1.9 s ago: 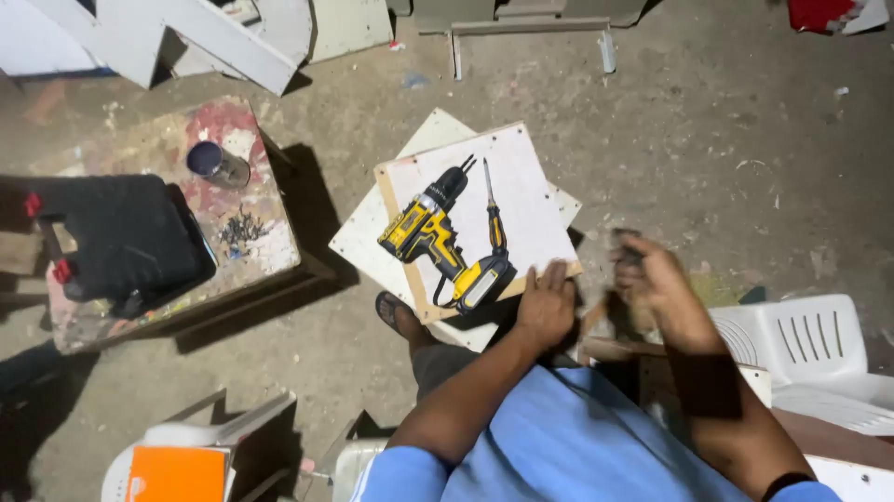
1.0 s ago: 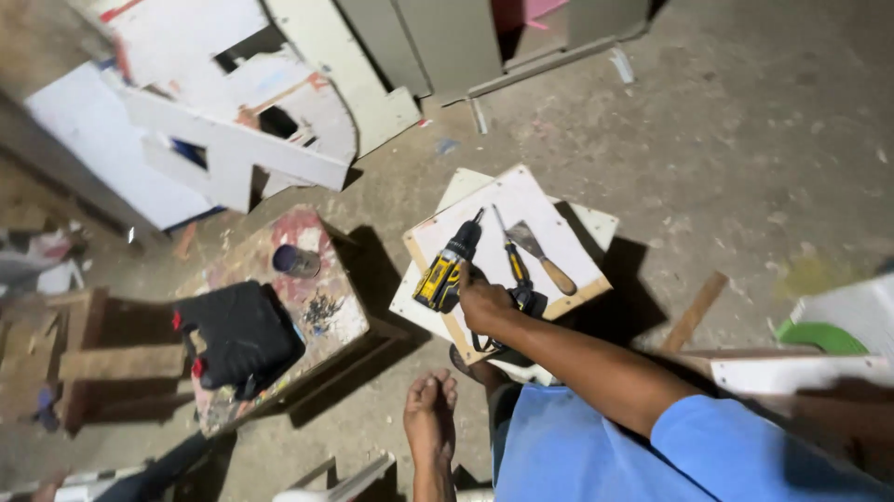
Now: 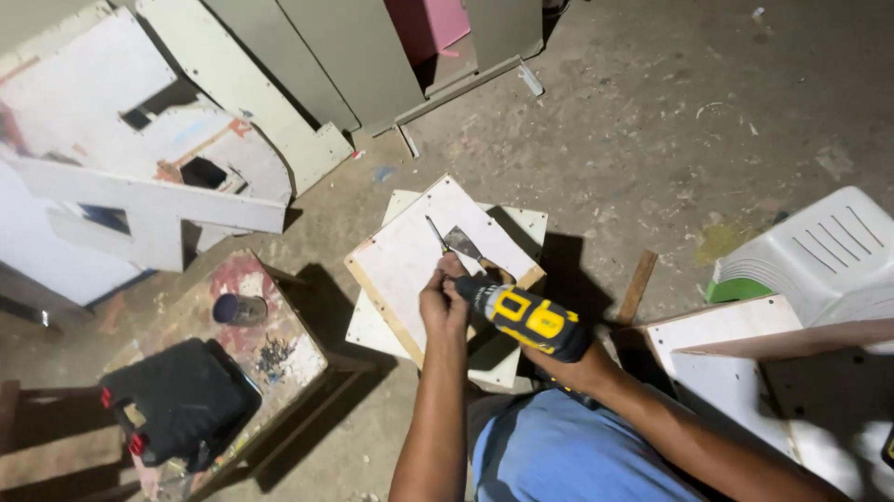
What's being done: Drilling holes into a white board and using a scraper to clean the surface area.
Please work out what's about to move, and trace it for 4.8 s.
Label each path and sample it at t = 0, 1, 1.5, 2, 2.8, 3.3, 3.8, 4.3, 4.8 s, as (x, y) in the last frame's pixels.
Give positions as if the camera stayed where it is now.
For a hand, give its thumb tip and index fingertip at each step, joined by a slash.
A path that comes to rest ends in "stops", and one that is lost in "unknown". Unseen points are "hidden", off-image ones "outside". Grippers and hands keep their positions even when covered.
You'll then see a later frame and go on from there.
yellow and black cordless drill: (531, 323) (597, 364) (605, 340) (595, 284) (575, 247) (562, 243) (542, 239) (637, 183) (638, 261)
left hand: (440, 262)/(444, 257) (532, 285)/(544, 282) (542, 285)/(554, 276) (546, 289)/(559, 285) (552, 212)/(559, 211) (535, 214)/(544, 212) (517, 210)/(523, 201) (529, 299)/(541, 270) (496, 335)/(493, 318)
right hand: (515, 348)/(515, 332) (582, 374)/(585, 342) (574, 352)/(581, 324) (572, 307)/(586, 290) (569, 273)/(583, 273) (558, 264)/(584, 267) (553, 261)/(566, 260) (618, 214)/(609, 202) (603, 276)/(606, 276)

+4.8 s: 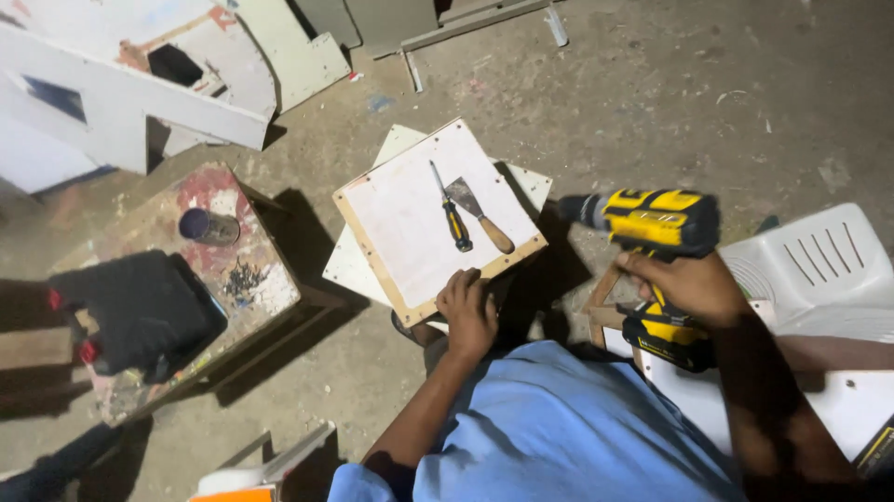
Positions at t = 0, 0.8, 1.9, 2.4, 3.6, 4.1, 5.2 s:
yellow and black cordless drill: (659, 247) (581, 259) (586, 251) (547, 245) (543, 230) (541, 240) (539, 230)
left hand: (488, 297)/(488, 280) (478, 316)/(473, 291) (477, 319)/(472, 291) (477, 315)/(472, 291) (478, 318)/(473, 287) (481, 311)/(474, 285) (501, 297)/(501, 264)
right hand: (621, 258)/(624, 257) (551, 279)/(568, 284) (570, 268)/(576, 278) (529, 275)/(568, 250) (565, 255)/(571, 253) (543, 266)/(575, 264) (558, 260)/(568, 260)

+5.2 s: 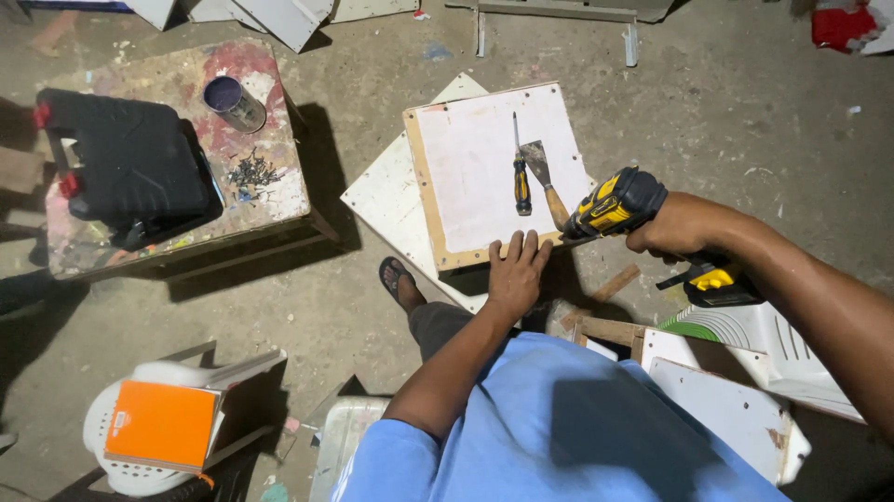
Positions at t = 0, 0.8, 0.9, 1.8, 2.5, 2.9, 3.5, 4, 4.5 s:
yellow and black cordless drill: (629, 211) (626, 211) (628, 211) (638, 217) (636, 217) (575, 225) (539, 225) (522, 236) (504, 223)
left hand: (535, 272)/(548, 240) (557, 250)/(549, 243) (560, 247)/(554, 237) (552, 241)/(561, 235) (477, 165)/(471, 152) (455, 241)/(419, 230) (447, 246)/(432, 242) stops
right hand: (637, 247)/(648, 249) (638, 247)/(646, 244) (629, 248)/(639, 254) (655, 254)/(664, 248) (630, 249)/(599, 217) (572, 251)/(580, 247) (545, 255)/(555, 254) (524, 266)/(541, 249) (530, 247)/(543, 223)

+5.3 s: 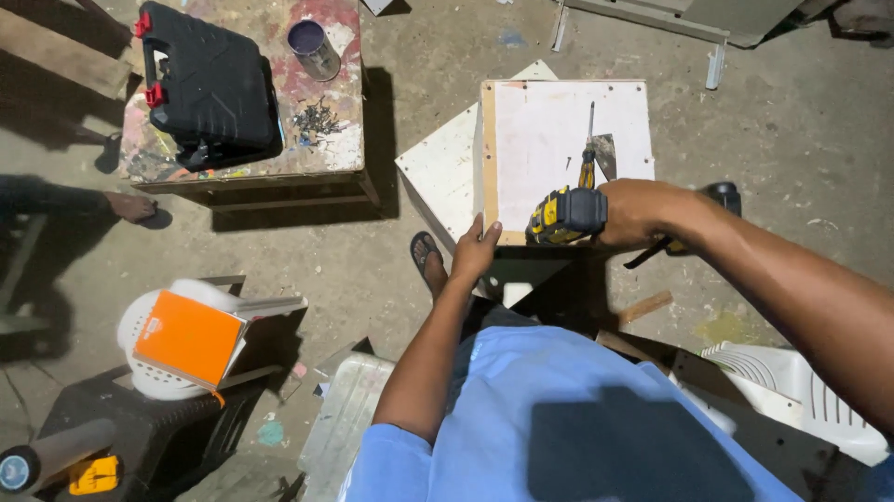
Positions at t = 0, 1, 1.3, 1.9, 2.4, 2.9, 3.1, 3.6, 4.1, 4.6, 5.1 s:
yellow and black cordless drill: (576, 218) (572, 214) (579, 224) (580, 215) (586, 209) (703, 169) (727, 191) (734, 223) (680, 187) (631, 245) (529, 175)
left hand: (498, 224)/(480, 217) (497, 223)/(479, 216) (498, 222)/(480, 215) (498, 223)/(479, 216) (499, 225)/(469, 215) (530, 238)/(519, 239) (541, 185)/(530, 195) (471, 137)/(475, 137) (495, 237)/(482, 232) (495, 237)/(484, 230) (469, 244)/(457, 233)
right hand: (589, 251)/(606, 237) (583, 244)/(603, 232) (599, 258)/(612, 247) (588, 259)/(616, 235) (590, 251)/(616, 235) (689, 196)/(684, 179) (705, 200)/(706, 192) (711, 227)/(713, 229) (660, 196)/(668, 197) (612, 255)/(616, 246) (509, 201)/(548, 150)

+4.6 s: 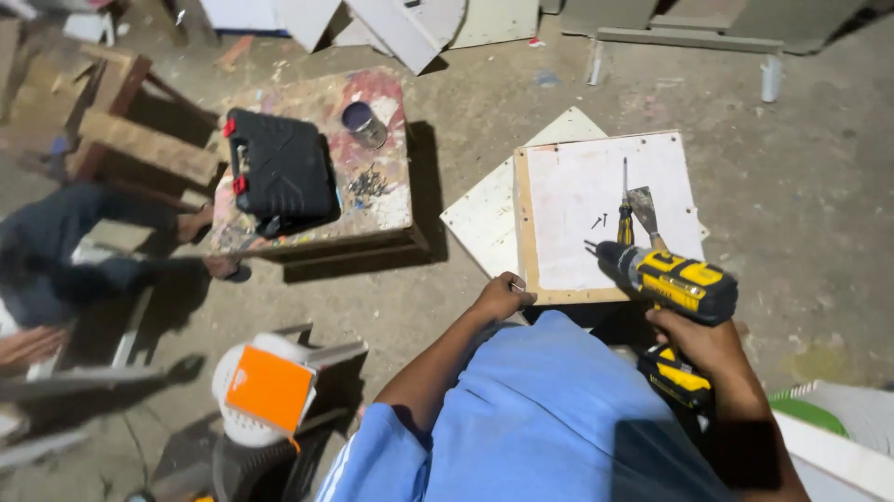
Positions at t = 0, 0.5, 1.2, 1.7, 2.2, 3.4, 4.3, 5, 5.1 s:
yellow and black cordless drill: (673, 300) (562, 237) (557, 182) (553, 189) stops
wooden-handled scraper: (650, 223) (650, 223) (650, 223) (650, 223) (646, 219) (766, 329) (701, 326) (730, 286) (725, 291)
left hand: (534, 296)/(523, 289) (510, 300)/(499, 288) (425, 310)/(426, 316) (450, 270)/(449, 276) (444, 309)/(444, 314) (676, 288)/(683, 305) (638, 276)/(630, 298) stops
right hand: (652, 315)/(656, 305) (542, 267)/(577, 215) (535, 186)/(580, 171) (542, 187)/(569, 174) (643, 237)/(655, 231) (744, 285)/(744, 288) (669, 294)/(684, 292) (686, 290)/(650, 272) (680, 292)/(662, 275)

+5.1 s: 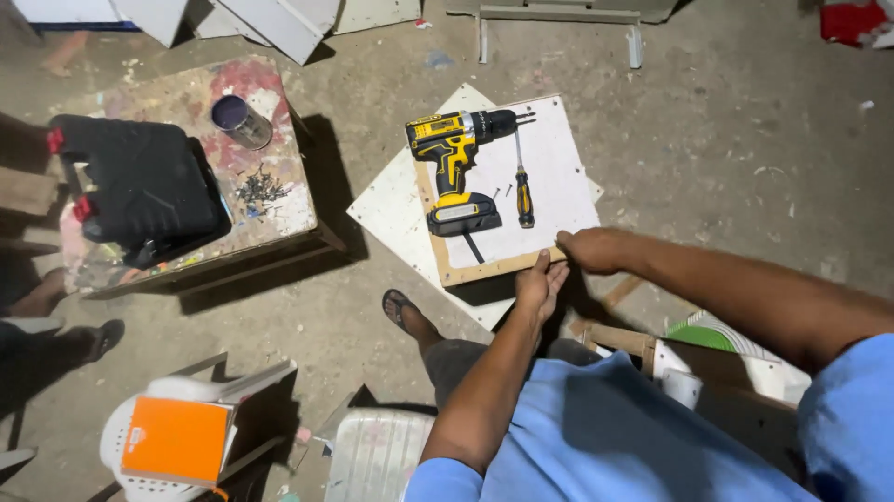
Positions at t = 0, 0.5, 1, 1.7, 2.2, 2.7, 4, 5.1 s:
wooden-handled scraper: (620, 243) (607, 266) (595, 286) (602, 286) (598, 289) (594, 291) (629, 266) (620, 234)
left hand: (547, 247)/(545, 262) (549, 246)/(544, 261) (552, 247)/(544, 264) (527, 240)/(531, 261) (535, 246)/(536, 257) stops
right hand: (584, 250)/(566, 237) (590, 253)/(574, 242) (573, 253)/(569, 256) (575, 257)/(585, 250) (565, 236)/(571, 258) (571, 257)/(566, 265) (583, 268)/(573, 262) (581, 248)/(561, 248)

